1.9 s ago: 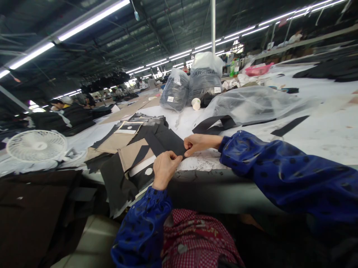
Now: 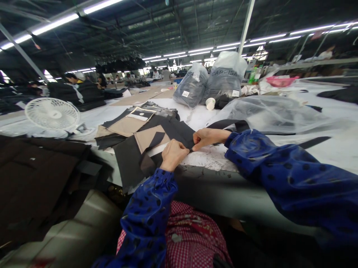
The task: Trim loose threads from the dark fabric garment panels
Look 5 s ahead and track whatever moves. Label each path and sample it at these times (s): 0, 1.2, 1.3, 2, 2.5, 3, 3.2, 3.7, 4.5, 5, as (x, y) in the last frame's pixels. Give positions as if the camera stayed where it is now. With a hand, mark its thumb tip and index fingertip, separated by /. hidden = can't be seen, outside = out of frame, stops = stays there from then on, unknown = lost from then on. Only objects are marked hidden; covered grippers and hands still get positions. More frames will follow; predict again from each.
dark garment panel with tan pocket: (155, 146) (155, 146) (154, 146) (153, 146) (155, 145) (165, 137) (166, 137) (165, 137) (161, 137) (161, 138)
left hand: (188, 151)/(187, 153) (183, 152)/(182, 157) (182, 151)/(182, 157) (180, 153)/(181, 157) (182, 151)/(182, 156) (194, 142)/(193, 148) (189, 142)/(191, 143) (187, 147)/(187, 150) (183, 149)/(187, 148) (177, 152)/(177, 157)
right hand: (194, 150)/(197, 145) (189, 151)/(194, 147) (189, 152)/(194, 147) (187, 152)/(191, 149) (186, 153)/(192, 148) (198, 144)/(197, 144) (198, 145)/(197, 145) (196, 146)/(197, 145) (191, 148)/(191, 148) (190, 149)/(192, 147)

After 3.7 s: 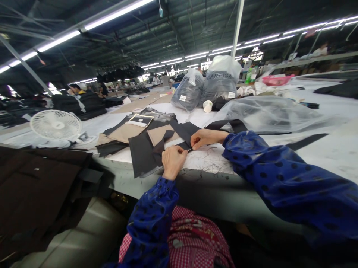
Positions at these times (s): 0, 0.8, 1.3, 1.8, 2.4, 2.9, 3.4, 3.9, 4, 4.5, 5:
left hand: (185, 151)/(184, 154) (180, 153)/(184, 152) (175, 156)/(174, 161) (173, 156)/(174, 160) (169, 158)/(173, 162) (175, 160)/(173, 159) (172, 156)/(173, 159) (172, 155)/(172, 158) (172, 159)/(173, 160) (170, 160)/(169, 162) (166, 158)/(168, 159)
right hand: (193, 150)/(195, 148) (189, 151)/(188, 152) (187, 153)/(189, 151) (179, 156)/(187, 151) (175, 158)/(180, 154) (181, 154)/(187, 151) (180, 155)/(187, 150) (178, 154)/(176, 150) (178, 155)/(174, 153) (178, 155)/(178, 153) (176, 156)/(177, 156)

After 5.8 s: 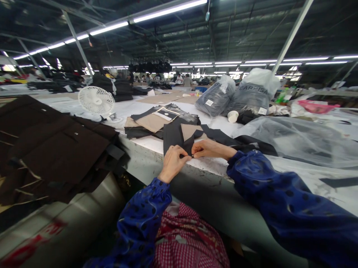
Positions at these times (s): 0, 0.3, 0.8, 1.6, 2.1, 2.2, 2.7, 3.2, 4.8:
left hand: (189, 157)/(187, 159) (187, 155)/(187, 159) (186, 155)/(187, 157) (184, 156)/(184, 157) (175, 147)/(178, 149) (173, 149)/(174, 149) (175, 156)/(175, 159) (171, 144)/(175, 150) (175, 154)/(173, 152)
right hand: (195, 156)/(194, 156) (193, 156)/(194, 156) (192, 157)/(189, 156) (189, 156)/(192, 155) (186, 156)/(191, 155) (185, 156)/(191, 155) (180, 156)/(192, 154) (189, 153)/(190, 151) (180, 155)/(188, 154)

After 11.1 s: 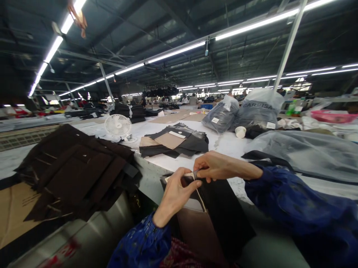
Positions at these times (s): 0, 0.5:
dark garment panel with tan pocket: (204, 216) (199, 221)
left hand: (200, 181)/(193, 176) (198, 187)/(192, 187)
right hand: (198, 175)/(198, 178) (197, 192)/(196, 185)

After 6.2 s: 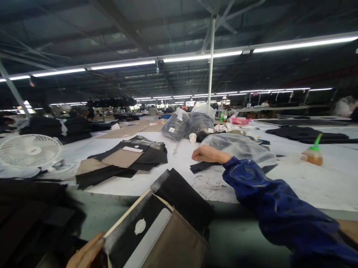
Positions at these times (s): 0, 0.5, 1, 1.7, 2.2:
small black fabric strip: (201, 166) (198, 164) (196, 151) (176, 204) (175, 206)
right hand: (196, 159)/(192, 160) (198, 163)/(199, 164) (191, 146)/(196, 149) (154, 196)/(165, 199) (155, 199)/(165, 202)

